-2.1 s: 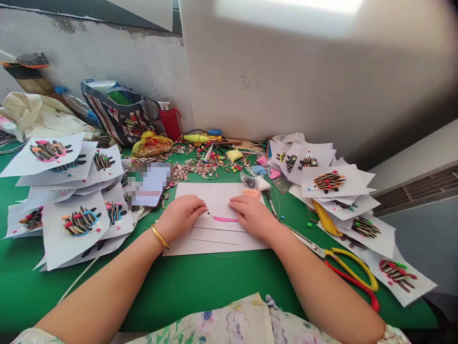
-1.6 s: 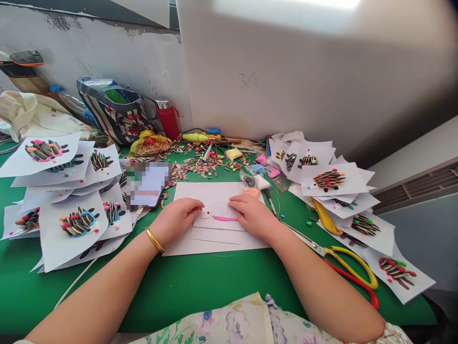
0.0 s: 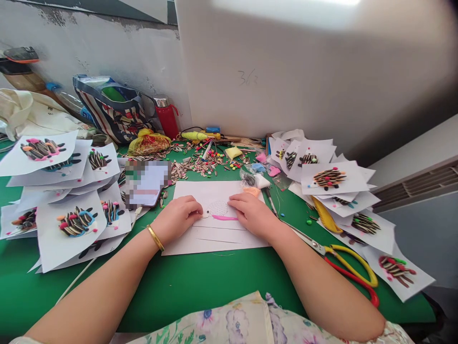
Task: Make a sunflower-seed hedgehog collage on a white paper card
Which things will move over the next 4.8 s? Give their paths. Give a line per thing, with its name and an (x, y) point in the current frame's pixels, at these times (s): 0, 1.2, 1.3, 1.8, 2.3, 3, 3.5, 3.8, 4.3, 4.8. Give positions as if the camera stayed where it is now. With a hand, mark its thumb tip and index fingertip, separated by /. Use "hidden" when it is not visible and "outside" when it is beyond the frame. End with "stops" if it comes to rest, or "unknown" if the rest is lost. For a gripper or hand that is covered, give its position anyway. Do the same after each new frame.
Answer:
small plastic bag of peach clay: (252, 192) (250, 192) (251, 192) (237, 196) (235, 202) (231, 201) (226, 202) (225, 207) (225, 207) (223, 210)
left hand: (201, 213)/(201, 216) (210, 228)/(218, 201) (211, 228)/(218, 200) (215, 209)/(218, 198) (232, 204)/(231, 204) (223, 208)/(225, 199) (221, 209)/(224, 198) (222, 213)/(227, 201) (222, 212)/(225, 206) (224, 211)/(225, 209)
right hand: (238, 209)/(226, 205) (252, 196)/(251, 191) (254, 195)/(259, 191) (242, 201)/(238, 187) (235, 205)/(234, 205) (226, 217)/(227, 196) (232, 208)/(234, 219) (230, 213)/(227, 218) (232, 206)/(231, 219) (229, 211)/(226, 220)

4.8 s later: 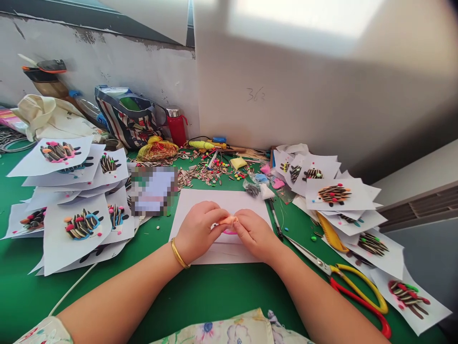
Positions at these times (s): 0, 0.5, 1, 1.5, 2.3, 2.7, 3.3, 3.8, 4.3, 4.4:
small plastic bag of peach clay: (229, 221) (230, 213) (231, 214) (232, 213) (263, 206) stops
peach clay piece: hidden hidden (218, 210) (212, 207) hidden hidden hidden (198, 200) (205, 200) (206, 200)
pink plastic clay knife: (232, 232) (232, 232) (232, 232) (232, 232) (232, 232) (232, 232) (230, 232) (229, 232) (252, 240) (253, 240)
left hand: (230, 222)/(230, 219) (222, 208)/(228, 204) (220, 208)/(222, 210) (216, 204)/(219, 210) (232, 224)/(244, 213) unknown
right hand: (235, 222)/(231, 231) (240, 215)/(232, 213) (239, 216)/(231, 212) (239, 215)/(233, 211) (215, 240)/(213, 203) unknown

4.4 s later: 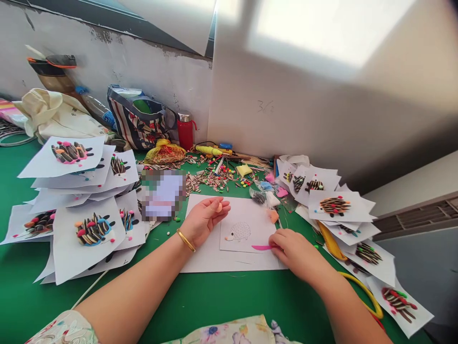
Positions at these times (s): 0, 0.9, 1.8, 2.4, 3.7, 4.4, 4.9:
peach clay piece: (219, 206) (235, 224) (243, 225) stops
left hand: (222, 201)/(222, 199) (243, 224)/(238, 205) (243, 229)/(242, 215) (246, 235)/(248, 220) (241, 228)/(246, 216) stops
right hand: (275, 245)/(272, 249) (234, 233)/(234, 212) (242, 228)/(239, 226) (240, 232)/(237, 236) (240, 230)/(235, 232) (239, 231)/(238, 237) (243, 232)/(240, 233)

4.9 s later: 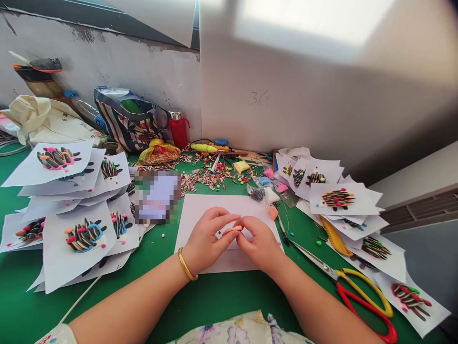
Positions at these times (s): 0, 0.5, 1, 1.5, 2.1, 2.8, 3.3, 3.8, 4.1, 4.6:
left hand: (235, 231)/(241, 217) (235, 227)/(240, 226) (234, 228)/(239, 223) (235, 225)/(236, 211) (237, 226)/(237, 216) (236, 225)/(238, 222) (233, 222)/(234, 227) (232, 222)/(237, 217) (230, 219)/(233, 224) (233, 224)/(238, 215)

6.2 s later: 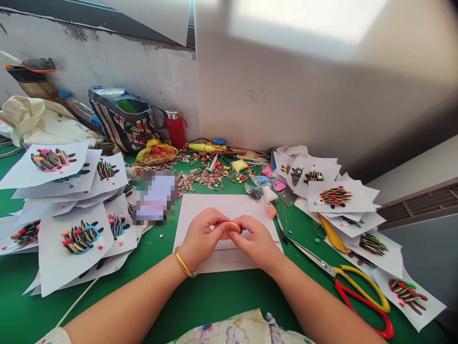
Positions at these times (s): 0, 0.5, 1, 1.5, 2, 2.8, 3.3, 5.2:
peach clay piece: (230, 229) (231, 227) (230, 232) (228, 229) (236, 226) (230, 228) (236, 220) (223, 223)
red and yellow scissors: (339, 274) (339, 274) (339, 274) (339, 274) (339, 274) (339, 274) (339, 274) (358, 292)
left hand: (232, 222)/(233, 228) (230, 222)/(234, 218) (233, 223)/(232, 220) (228, 219)/(229, 220) (235, 224)/(236, 218) (232, 222)/(231, 224) (227, 241)/(227, 211) (228, 219)/(224, 213)
right hand: (231, 231)/(229, 233) (233, 228)/(231, 232) (235, 228)/(230, 231) (233, 228)/(230, 227) (241, 219)/(236, 220) (235, 226)/(233, 226) (243, 214)/(237, 212) (354, 307)/(340, 275)

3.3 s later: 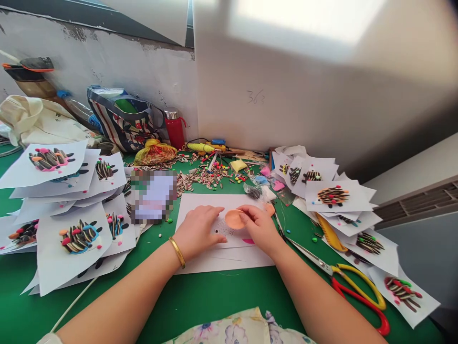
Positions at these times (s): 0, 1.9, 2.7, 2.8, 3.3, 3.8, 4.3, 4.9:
peach clay piece: (235, 220) (221, 222) (219, 222) (219, 222) (220, 223) (210, 212) stops
red and yellow scissors: (336, 272) (354, 290) (258, 257) (258, 256) (257, 252) (285, 247) (309, 265) (315, 260)
left hand: (225, 240)/(225, 210) (226, 219)/(223, 213) (224, 219)/(219, 216) (225, 219)/(220, 216) (225, 219)/(221, 217) (214, 208)/(213, 202) (216, 209)/(210, 199) (216, 210)/(209, 202)
right hand: (241, 214)/(236, 212) (350, 305)/(337, 273) (253, 277)/(250, 240) (253, 276)/(250, 241) (252, 266)/(254, 252) (281, 255)/(281, 243) (316, 268)/(303, 252) (229, 217)/(230, 218)

